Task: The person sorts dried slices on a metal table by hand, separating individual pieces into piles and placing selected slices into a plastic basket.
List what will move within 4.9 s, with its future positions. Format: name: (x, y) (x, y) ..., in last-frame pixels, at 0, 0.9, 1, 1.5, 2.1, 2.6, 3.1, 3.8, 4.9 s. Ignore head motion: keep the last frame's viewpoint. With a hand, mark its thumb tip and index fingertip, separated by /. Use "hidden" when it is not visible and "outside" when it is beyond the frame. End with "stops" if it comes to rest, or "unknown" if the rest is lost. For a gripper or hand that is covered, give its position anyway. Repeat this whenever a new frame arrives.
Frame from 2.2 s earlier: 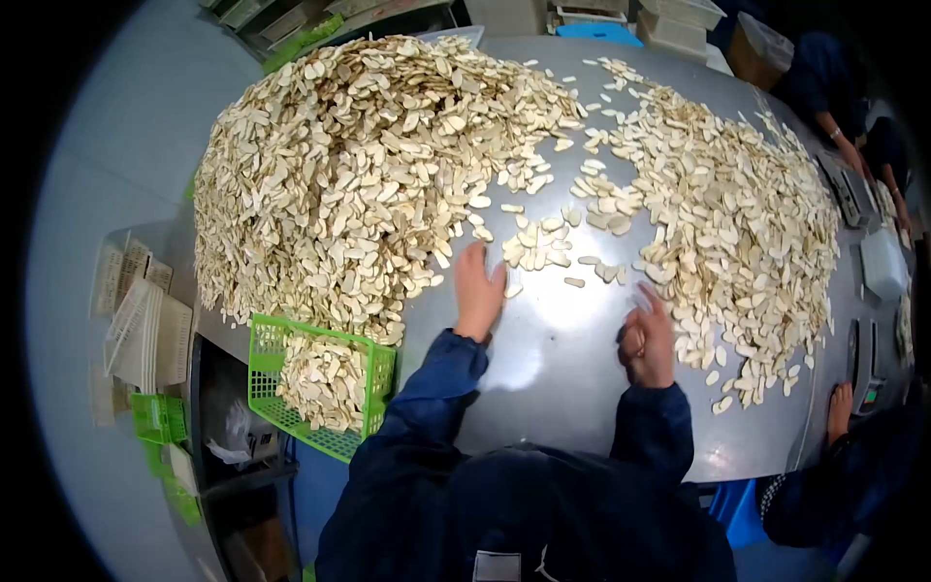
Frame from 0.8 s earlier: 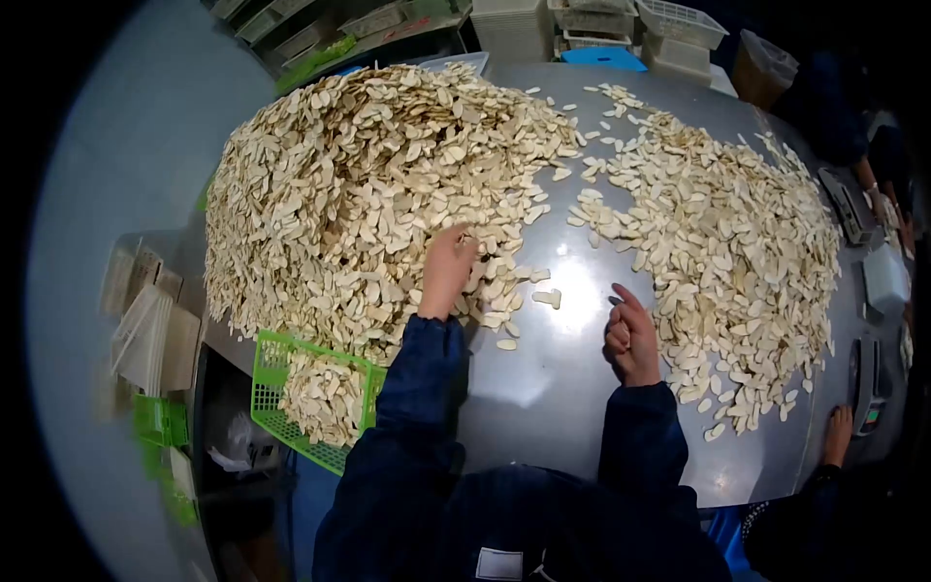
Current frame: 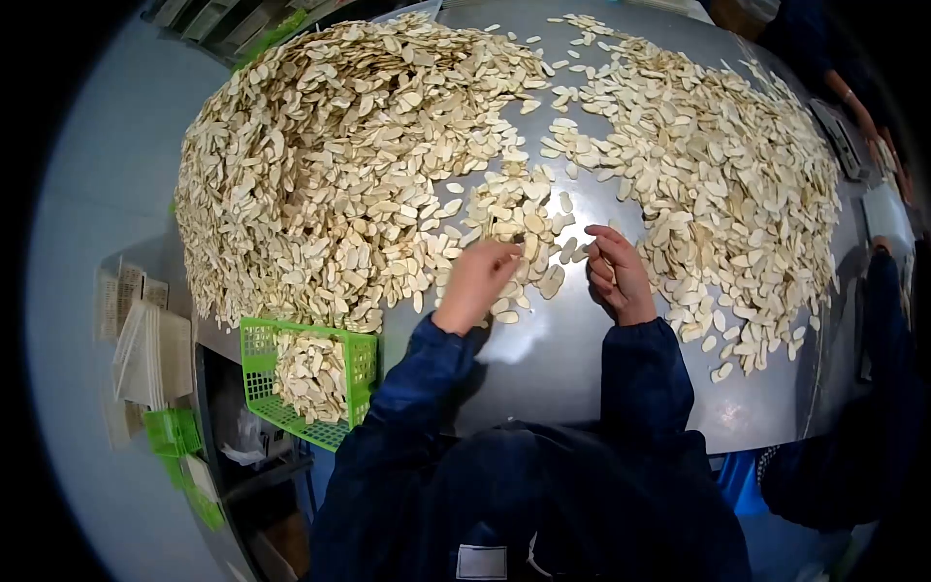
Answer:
handful of pale dried slices: hidden hidden hidden hidden hidden (549, 385) (567, 331) (554, 351) (550, 361)
loose batch of pale dried slices: (516, 226) (505, 236) (505, 236) (505, 236) (505, 236) (505, 236) (505, 229) (474, 247) (474, 247)
left hand: (515, 263)/(517, 253) (465, 310)/(462, 288) (464, 321)/(461, 295) (466, 341)/(466, 318) (466, 329)/(464, 323) (502, 332)/(513, 315) (479, 264)/(473, 254) (410, 309)/(408, 295) (436, 309)/(427, 289)
right hand: (600, 238)/(587, 229) (581, 254)/(569, 247) (559, 276)/(542, 262) (535, 351)/(517, 347) (535, 312)/(520, 309) (520, 383)/(502, 388) (547, 305)/(533, 292) (536, 332)/(523, 319) (535, 335)/(519, 340)

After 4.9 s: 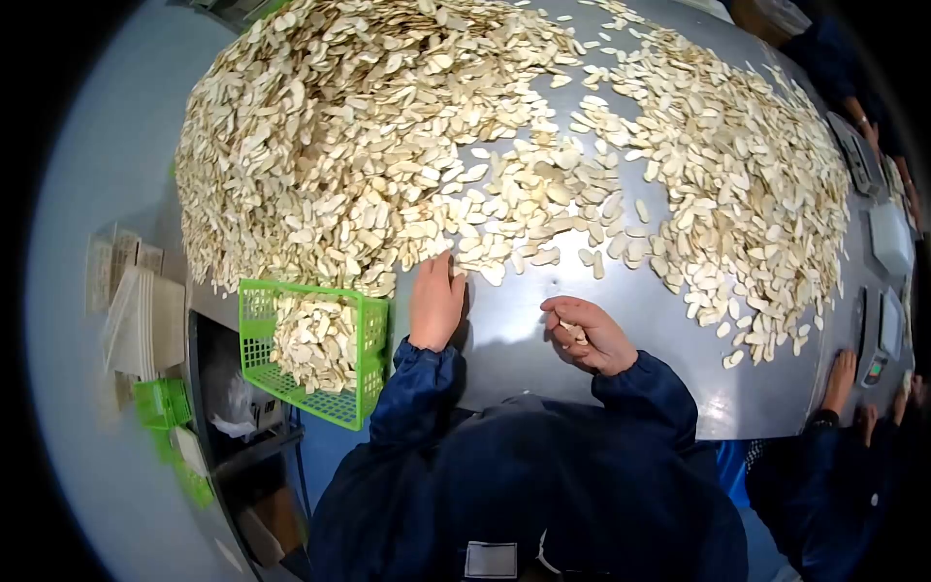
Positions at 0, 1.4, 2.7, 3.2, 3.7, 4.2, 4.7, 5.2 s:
handful of pale dried slices: (576, 333) (612, 300) (627, 290) (611, 299) (613, 324) (575, 379) (665, 341) (586, 356)
loose batch of pale dried slices: (545, 201) (545, 201) (603, 187) (619, 198) (592, 212) (603, 216) (608, 228) (613, 229)
left hand: (458, 274)/(449, 253) (526, 264)/(536, 252) (578, 230)/(588, 219) (551, 197)/(547, 177) (523, 190)/(526, 183) (543, 241)/(555, 229) (560, 245)/(564, 234) (576, 226)/(560, 186)
right hand: (562, 306)/(545, 310) (606, 271)/(596, 251) (622, 261)/(609, 252) (607, 271)/(594, 250) (599, 303)/(578, 281) (555, 366)/(533, 339) (667, 315)/(668, 288) (574, 333)/(565, 301)

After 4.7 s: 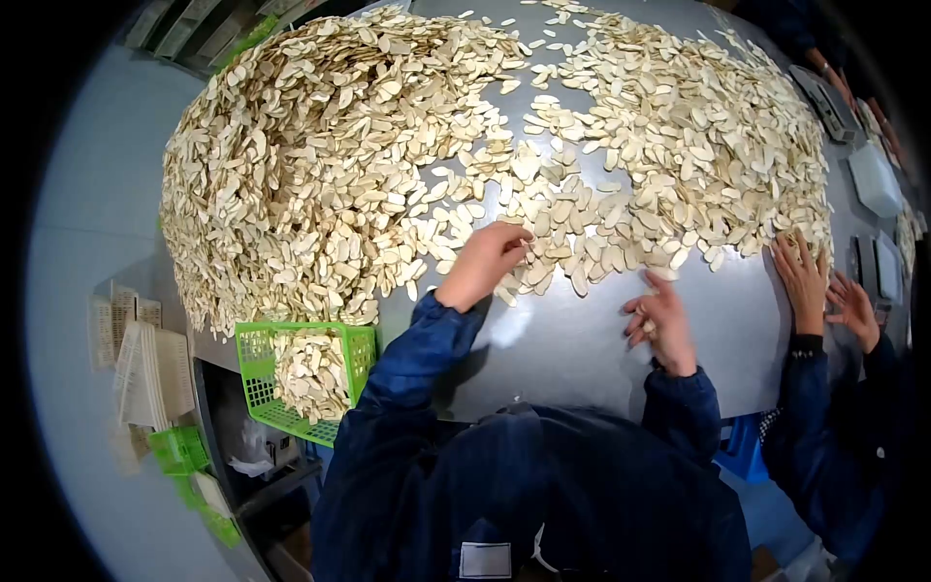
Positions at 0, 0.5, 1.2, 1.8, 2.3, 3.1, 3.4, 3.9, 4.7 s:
handful of pale dried slices: (647, 327) (566, 355) (605, 285) hidden hidden hidden hidden (552, 327) (655, 278)
loose batch of pale dried slices: (560, 226) (568, 225) (561, 180) (567, 189) (564, 205) (601, 212) (601, 212) (601, 212) hidden
left hand: (525, 249)/(528, 238) (537, 228)/(516, 191) (505, 172)/(507, 143) (524, 179)/(525, 169) (520, 183)/(524, 167) (618, 292)/(620, 284) (610, 286)/(612, 275) (505, 257)/(506, 241) (601, 212)/(593, 205)
right hand: (644, 302)/(644, 274) (549, 334)/(538, 304) (598, 252)/(590, 232) (564, 272)/(551, 265) (527, 325)/(509, 302) (505, 387)/(485, 382) (511, 371)/(503, 376) (546, 303)/(526, 301) (670, 249)/(671, 231)

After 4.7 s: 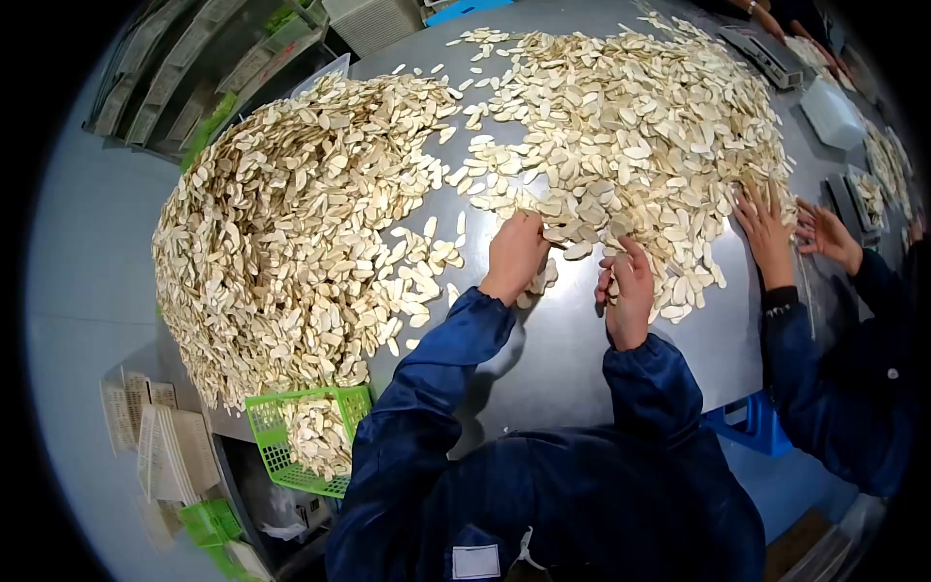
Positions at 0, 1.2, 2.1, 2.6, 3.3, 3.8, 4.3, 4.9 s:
handful of pale dried slices: (611, 290) (590, 303) (556, 292) (492, 354) (476, 340) (468, 341) (491, 346) (492, 359)
left hand: (548, 238)/(538, 233) (475, 249)/(474, 242) (493, 271)/(524, 271) (491, 320)/(495, 321) (469, 315)/(475, 304) (460, 312)/(467, 305) (485, 317)/(504, 298) (499, 329)/(499, 332)
right hand: (618, 258)/(619, 239) (587, 272)/(590, 248) (540, 291)/(539, 261) (615, 215)/(614, 206) (518, 280)/(513, 258) (689, 251)/(688, 241) (611, 294)/(618, 297) (708, 287)/(711, 273)

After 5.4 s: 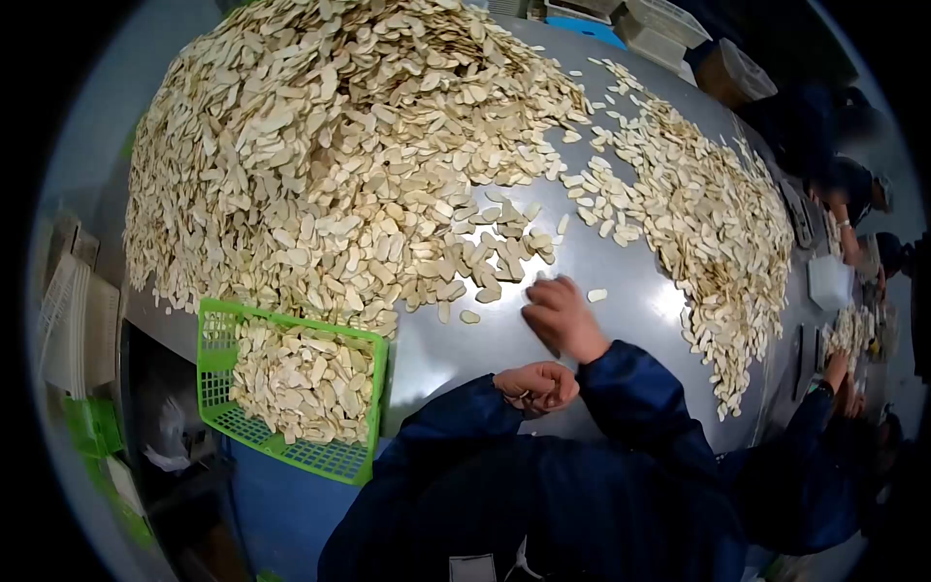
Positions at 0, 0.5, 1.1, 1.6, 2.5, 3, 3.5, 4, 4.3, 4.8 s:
handful of pale dried slices: (532, 399) (520, 394) (526, 349) (522, 332) (524, 335) (533, 334) stops
left hand: (557, 392)/(558, 401) (542, 379)/(548, 399) (532, 322)/(547, 333) (520, 306)/(530, 301) (520, 308)/(533, 303) (530, 305)/(546, 289) (539, 316)/(544, 321) (541, 317)/(546, 317) (540, 314)/(545, 314) (535, 314)/(543, 310)
right hand: (538, 313)/(537, 306) (471, 305)/(461, 286) (530, 244)/(535, 240) (544, 264)/(544, 253) (553, 251)/(551, 257) (549, 307)/(538, 309) (596, 274)/(590, 265) (630, 187)/(627, 173) (638, 223)/(631, 217) (607, 255)/(612, 246)

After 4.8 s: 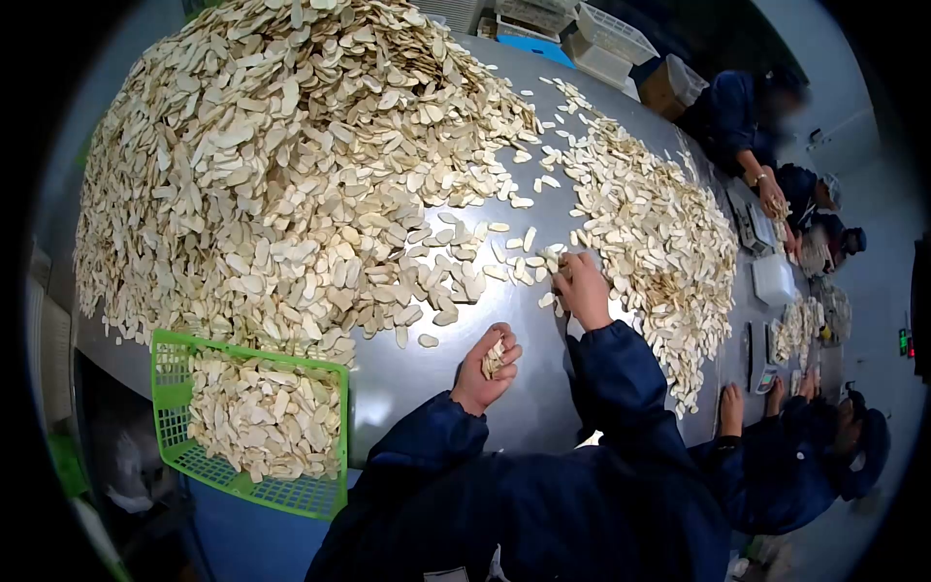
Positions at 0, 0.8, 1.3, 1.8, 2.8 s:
left hand: (495, 334)/(503, 330) (490, 327)/(504, 304) (489, 331)/(502, 317) (486, 330)/(498, 316) (491, 337)/(502, 327)
right hand: (560, 273)/(565, 264) (545, 304)/(543, 300) (524, 269)/(527, 264) (512, 277)/(517, 280) (598, 287)/(603, 282)

